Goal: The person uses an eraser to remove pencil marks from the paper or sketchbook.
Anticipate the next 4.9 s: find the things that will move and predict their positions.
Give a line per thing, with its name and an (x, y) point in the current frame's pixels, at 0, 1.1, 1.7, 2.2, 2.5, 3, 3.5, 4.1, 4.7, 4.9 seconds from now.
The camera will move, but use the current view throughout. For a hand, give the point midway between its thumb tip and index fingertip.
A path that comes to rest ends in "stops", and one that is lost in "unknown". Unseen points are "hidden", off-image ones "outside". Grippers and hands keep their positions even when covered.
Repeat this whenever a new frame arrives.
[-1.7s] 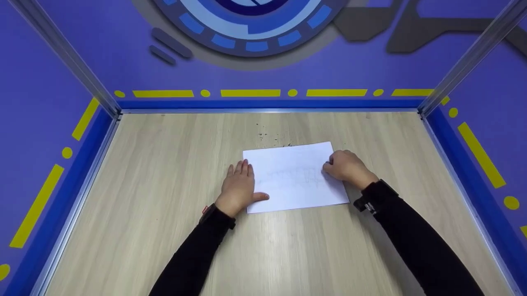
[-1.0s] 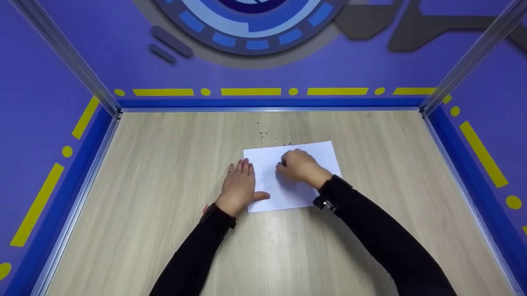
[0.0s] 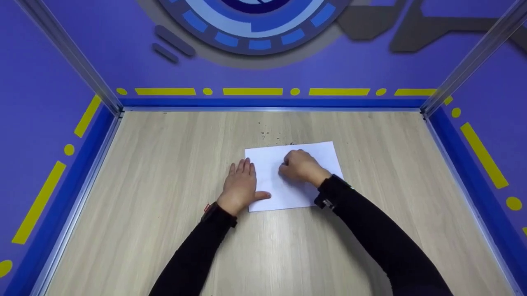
small dark eraser: (283, 164) (329, 162) (283, 160) (271, 164) (295, 161) (328, 159) (328, 161) (289, 164) (261, 167) (270, 165)
right hand: (290, 173) (333, 171) (288, 170) (277, 172) (300, 171) (330, 169) (332, 169) (294, 173) (267, 176) (275, 175)

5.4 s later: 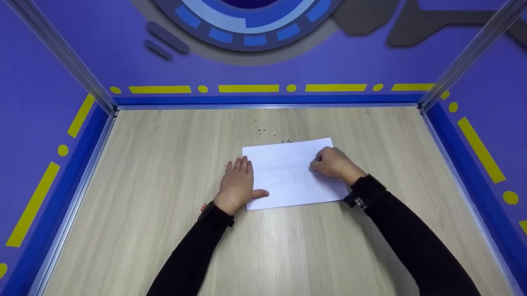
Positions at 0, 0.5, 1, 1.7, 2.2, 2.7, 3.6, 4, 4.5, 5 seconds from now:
small dark eraser: (315, 160) (330, 161) (305, 158) (261, 163) (304, 161) (331, 160) (301, 162) (264, 165) (278, 165) (331, 163)
right hand: (321, 169) (334, 170) (309, 168) (266, 171) (311, 169) (337, 168) (307, 170) (272, 174) (286, 173) (335, 172)

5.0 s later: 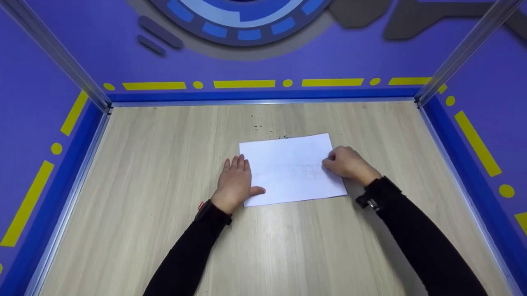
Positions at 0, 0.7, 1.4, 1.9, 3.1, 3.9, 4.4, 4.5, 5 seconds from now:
small dark eraser: (328, 159) (319, 160) (266, 162) (296, 156) (308, 158) (276, 160) (315, 157) (321, 157) (317, 159)
right hand: (331, 167) (326, 167) (273, 172) (302, 166) (314, 166) (282, 170) (321, 165) (326, 165) (322, 167)

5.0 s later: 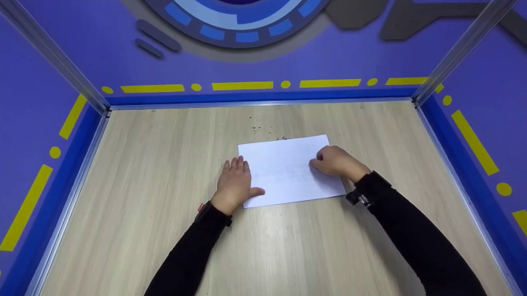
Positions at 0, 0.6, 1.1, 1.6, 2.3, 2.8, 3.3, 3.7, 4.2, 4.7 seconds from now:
small dark eraser: (315, 160) (267, 165) (257, 167) (292, 163) (329, 161) (282, 161) (259, 162) (257, 165) (264, 158) (259, 165)
right hand: (320, 167) (273, 174) (262, 177) (297, 173) (333, 169) (288, 169) (263, 172) (263, 175) (270, 166) (266, 175)

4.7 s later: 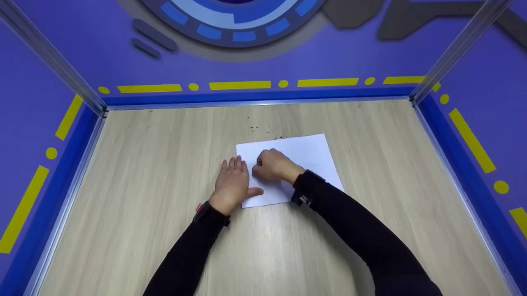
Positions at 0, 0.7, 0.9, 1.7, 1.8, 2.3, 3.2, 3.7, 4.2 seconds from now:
small dark eraser: (257, 164) (314, 159) (325, 159) (295, 159) (283, 160) (276, 161) (307, 160) (262, 167) (262, 168)
right hand: (264, 174) (320, 167) (331, 167) (301, 167) (289, 168) (284, 170) (312, 168) (269, 175) (270, 178)

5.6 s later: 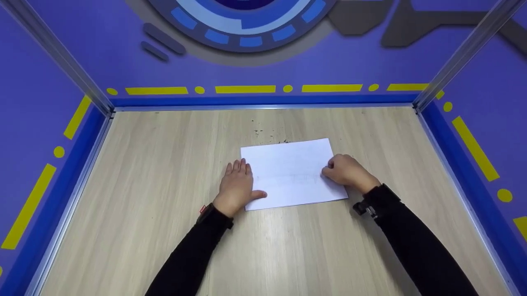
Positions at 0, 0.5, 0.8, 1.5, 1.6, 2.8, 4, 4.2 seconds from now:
small dark eraser: (327, 168) (291, 168) (264, 172) (311, 167) (322, 167) (295, 168) (331, 170) (330, 169)
right hand: (333, 175) (297, 175) (272, 181) (316, 176) (327, 176) (302, 176) (338, 177) (337, 178)

